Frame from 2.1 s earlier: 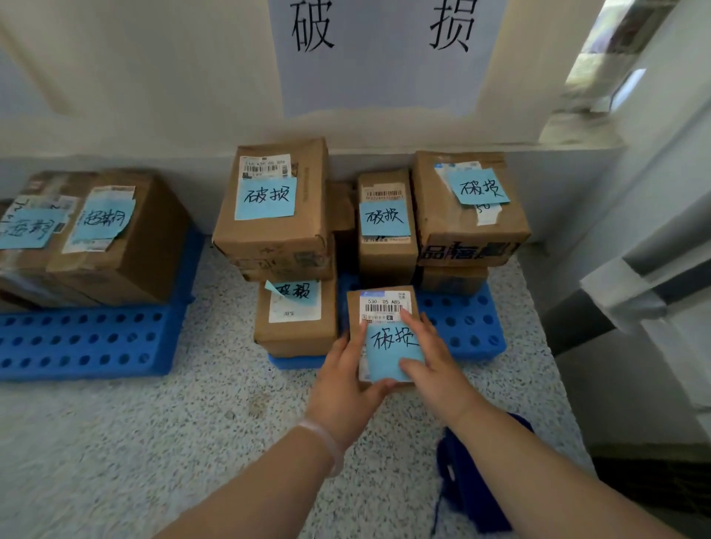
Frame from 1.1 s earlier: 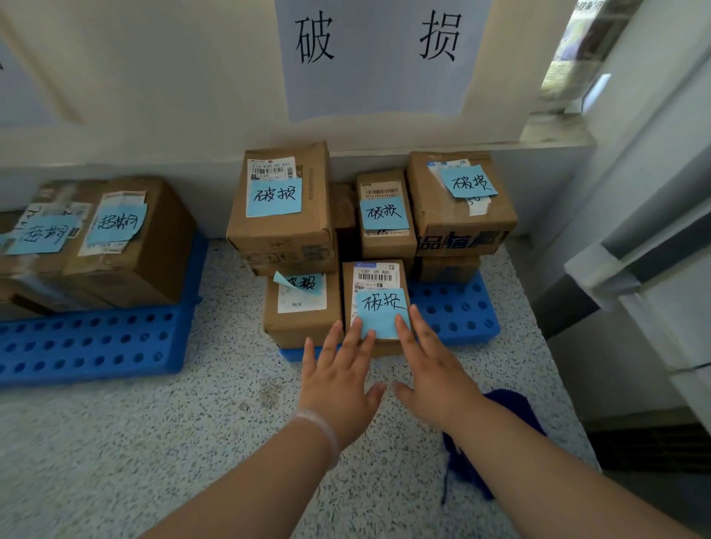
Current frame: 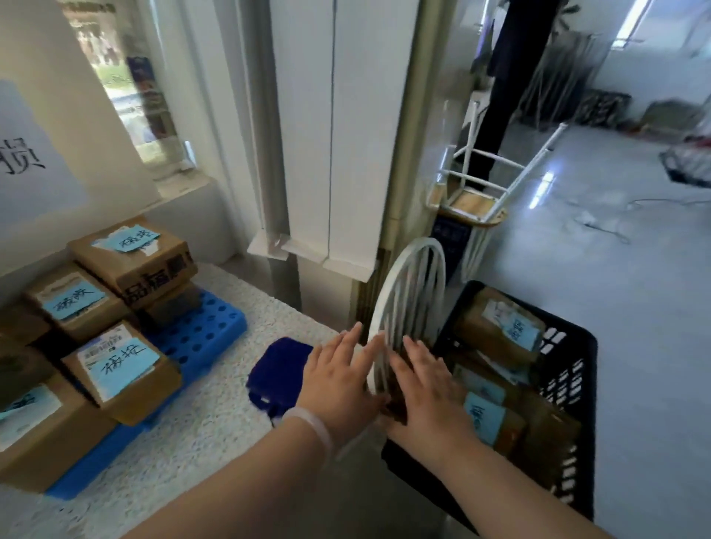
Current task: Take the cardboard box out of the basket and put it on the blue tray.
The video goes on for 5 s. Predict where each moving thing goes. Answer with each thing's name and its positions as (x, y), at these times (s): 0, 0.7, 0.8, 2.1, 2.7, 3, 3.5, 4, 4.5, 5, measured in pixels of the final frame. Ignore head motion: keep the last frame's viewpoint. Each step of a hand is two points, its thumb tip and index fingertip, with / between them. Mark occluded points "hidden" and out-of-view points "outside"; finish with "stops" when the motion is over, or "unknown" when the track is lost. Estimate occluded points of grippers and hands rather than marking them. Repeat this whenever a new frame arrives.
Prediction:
cardboard box with handwritten number and blue 超期 note: (502, 327) (502, 327) (502, 327) (508, 334) (509, 303) (414, 339) outside outside outside hidden
left hand: (389, 384)/(382, 323) (536, 358)/(517, 314) (537, 354)/(516, 315) (525, 343)/(491, 305) (518, 326)/(503, 281) (430, 383)/(398, 315) outside outside outside unknown
right hand: (377, 405)/(388, 337) (548, 375)/(568, 337) (549, 370)/(567, 337) (527, 339)/(533, 345) (519, 321)/(540, 278) (426, 368)/(441, 301) outside/(28, 474) outside outside unknown

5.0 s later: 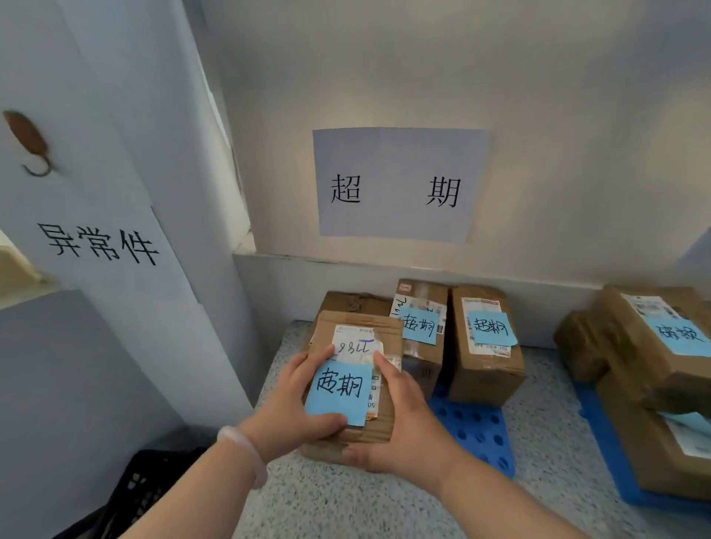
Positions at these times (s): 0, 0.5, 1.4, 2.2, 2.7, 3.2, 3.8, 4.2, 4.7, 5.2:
cardboard box with handwritten number and blue 超期 note: (353, 383) (347, 385) (331, 369) (353, 313) (354, 313) (364, 309) (364, 310) (364, 310) (364, 310) hidden
left hand: (346, 418)/(333, 347) (343, 423)/(333, 347) (328, 410)/(312, 340) (348, 339)/(341, 292) (319, 307)/(323, 315) (331, 308)/(326, 305) (359, 359)/(355, 323) (374, 386)/(368, 325) outside/(642, 479) unknown
right hand: (340, 452)/(379, 349) (324, 451)/(372, 354) (317, 439)/(353, 343) (340, 346)/(374, 294) (347, 347)/(351, 315) (362, 347)/(362, 314) (360, 380)/(373, 326) (373, 408)/(396, 342) outside unknown

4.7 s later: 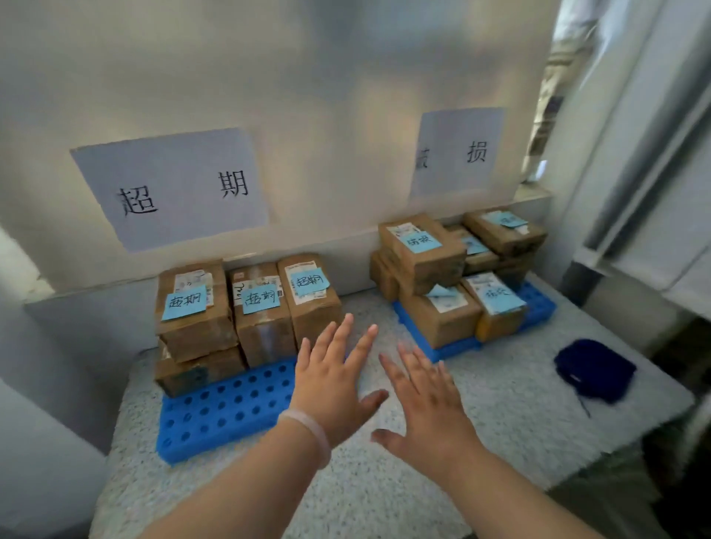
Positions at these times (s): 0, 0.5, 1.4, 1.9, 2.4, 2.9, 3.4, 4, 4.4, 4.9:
left hand: (389, 383)/(374, 319) outside outside outside outside outside outside outside outside outside
right hand: (371, 425)/(392, 349) outside outside outside outside outside outside outside outside outside

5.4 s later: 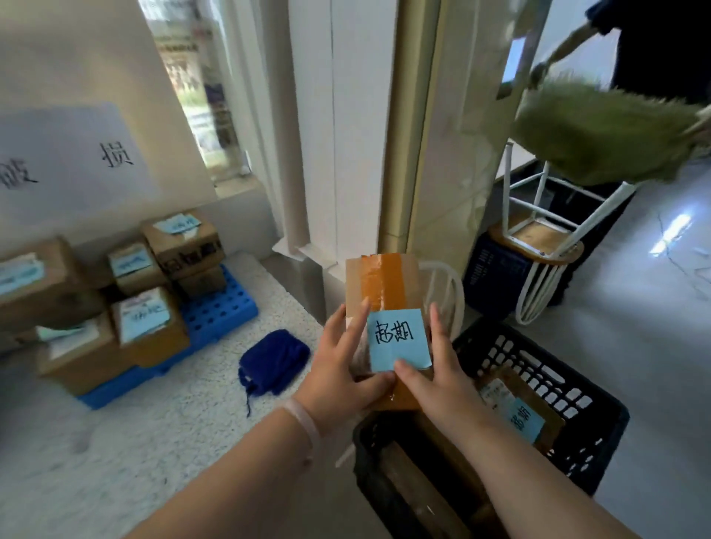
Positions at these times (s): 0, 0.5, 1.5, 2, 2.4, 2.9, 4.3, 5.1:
cardboard box with orange tape and blue 超期 note: (387, 331) (71, 400) outside outside outside outside outside outside
left hand: (396, 374)/(370, 299) (32, 458)/outside outside outside outside outside outside outside
right hand: (397, 355)/(437, 300) (50, 433)/(78, 355) outside outside outside outside outside outside/(22, 490)

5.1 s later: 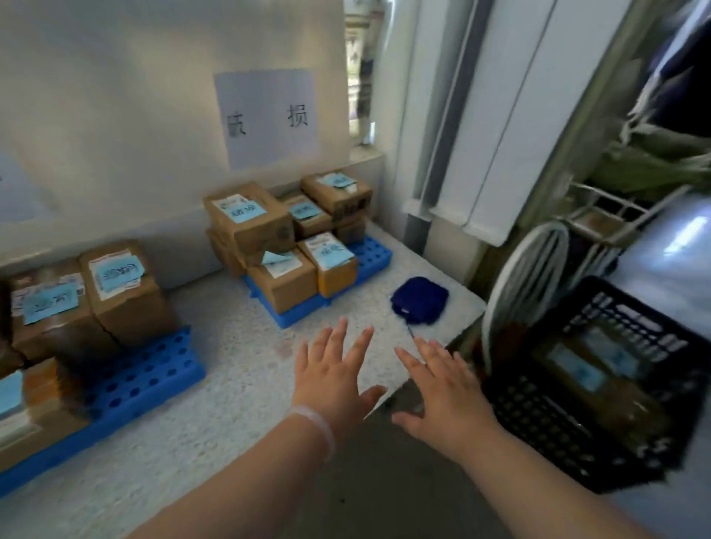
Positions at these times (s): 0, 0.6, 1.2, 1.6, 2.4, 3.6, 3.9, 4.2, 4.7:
cardboard box with red markings and blue 超期 note: (613, 350) (613, 350) (613, 350) (613, 350) (627, 350) (651, 316) (643, 309) (642, 299) (646, 274)
left hand: (385, 378)/(369, 317) (710, 362)/outside (710, 286)/outside (668, 333)/(680, 295) (627, 349)/(619, 321) (631, 297)/(653, 270) (617, 287)/(646, 264) (624, 274)/(652, 246) (628, 294)/(638, 239)
right hand: (388, 404)/(399, 334) (700, 385)/outside outside (691, 353)/outside (638, 356)/(665, 355) (689, 319)/(703, 322) (685, 311)/(689, 317) (674, 304)/(684, 299) (672, 281)/(695, 279)

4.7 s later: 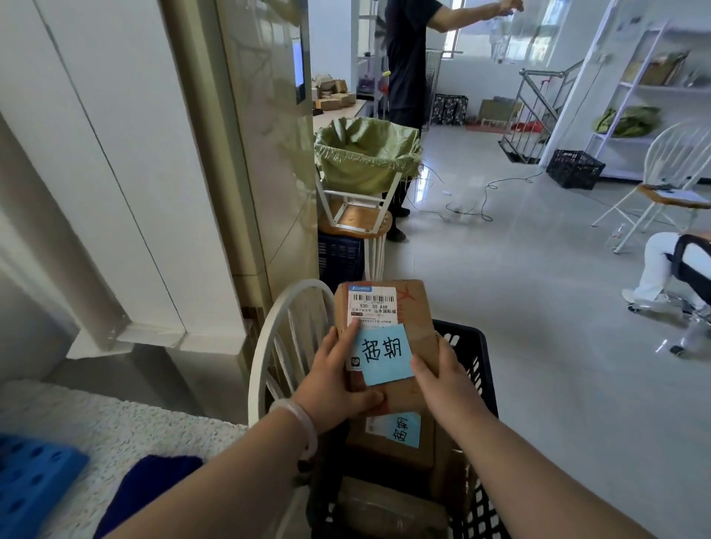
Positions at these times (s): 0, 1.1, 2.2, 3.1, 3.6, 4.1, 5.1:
cardboard box with red markings and blue 超期 note: (386, 345) outside hidden hidden hidden hidden hidden
left hand: (378, 397)/(356, 316) outside unknown
right hand: (410, 353)/(427, 328) outside unknown

